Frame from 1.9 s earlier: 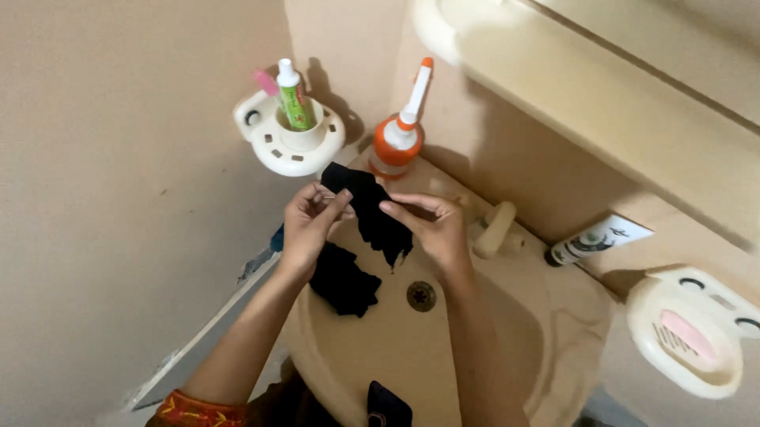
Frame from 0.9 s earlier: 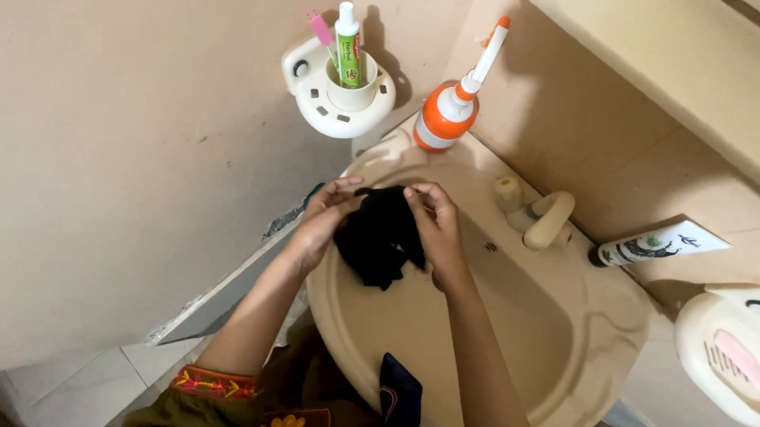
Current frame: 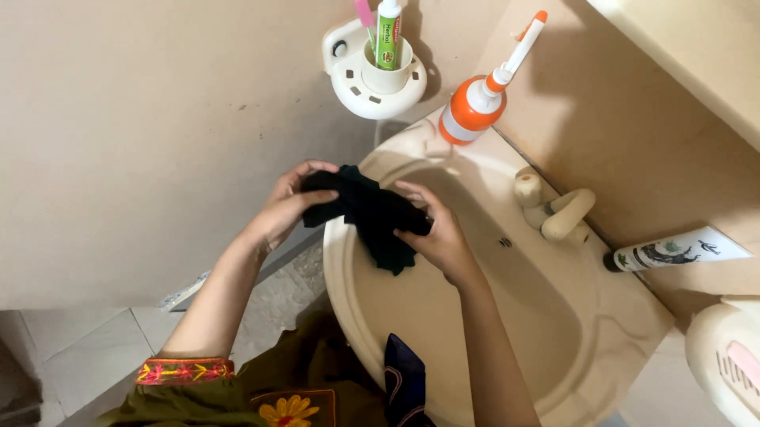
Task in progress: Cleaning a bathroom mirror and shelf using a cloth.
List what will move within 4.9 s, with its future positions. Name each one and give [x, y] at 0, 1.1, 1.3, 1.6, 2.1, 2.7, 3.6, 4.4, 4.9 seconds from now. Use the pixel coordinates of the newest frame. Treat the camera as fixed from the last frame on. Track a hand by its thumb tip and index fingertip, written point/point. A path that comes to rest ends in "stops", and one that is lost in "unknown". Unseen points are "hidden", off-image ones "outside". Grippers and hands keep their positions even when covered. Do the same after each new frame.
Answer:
black cloth: [366, 208] [379, 201] [372, 209] [378, 218] [389, 215] [372, 227] [337, 232] [337, 232] hidden
white face wash tube with black cap: [672, 251] [672, 251] [672, 251] [672, 251] [672, 251] [672, 251] [672, 251] [678, 274] outside
left hand: [338, 200]/[343, 172] [320, 173]/[321, 166] [318, 168]/[305, 142] [331, 226]/[348, 192] [326, 193]/[349, 180] [356, 189]/[353, 180] [610, 276]/[620, 265] [667, 267]/[673, 253] outside
right hand: [396, 238]/[398, 184] [432, 218]/[447, 189] [435, 221]/[453, 180] [433, 237]/[447, 200] [455, 244]/[454, 242] [442, 233]/[436, 225] [639, 305]/[665, 297] [624, 314]/[674, 308] [684, 323]/[698, 308]

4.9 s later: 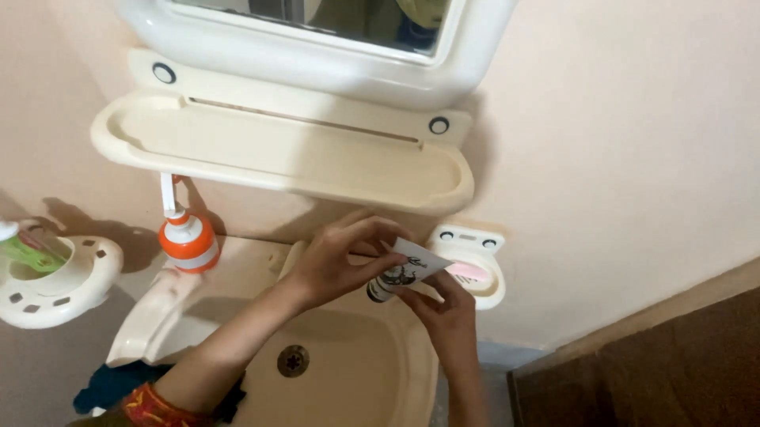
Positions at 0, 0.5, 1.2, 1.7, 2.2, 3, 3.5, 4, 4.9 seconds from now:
white face wash tube with black cap: [404, 269] [443, 145] [425, 87] [430, 87] [428, 86] [428, 107] stops
left hand: [397, 262]/[404, 236] [404, 227]/[404, 147] [410, 165]/[396, 101] [415, 162]/[401, 101] [412, 163]/[394, 101] [316, 179]/[332, 167] [241, 217]/[255, 193] [205, 234]/[201, 191] [239, 143]/[200, 54]
right hand: [401, 291]/[407, 270] [434, 188]/[457, 157] [419, 130]/[452, 99] [423, 136]/[456, 98] [414, 152]/[447, 109] [389, 201]/[390, 185] [294, 221]/[301, 185] [253, 245]/[273, 191] [270, 144]/[286, 68]

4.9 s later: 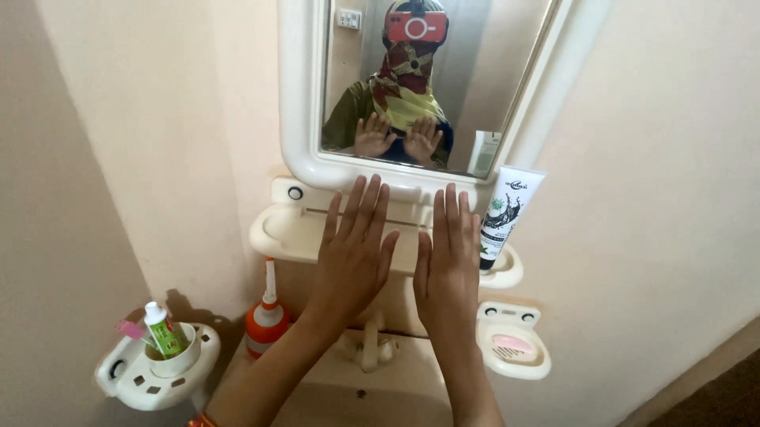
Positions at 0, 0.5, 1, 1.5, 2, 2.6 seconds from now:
left hand: [395, 233]/[382, 186] [414, 223]/[402, 173] [408, 225]/[394, 177] [407, 225]/[391, 179] [407, 230]/[396, 184] [407, 232]/[396, 187]
right hand: [425, 232]/[441, 192] [428, 217]/[447, 176] [418, 227]/[440, 185] [415, 228]/[434, 188] [413, 231]/[431, 193] [416, 235]/[433, 194]

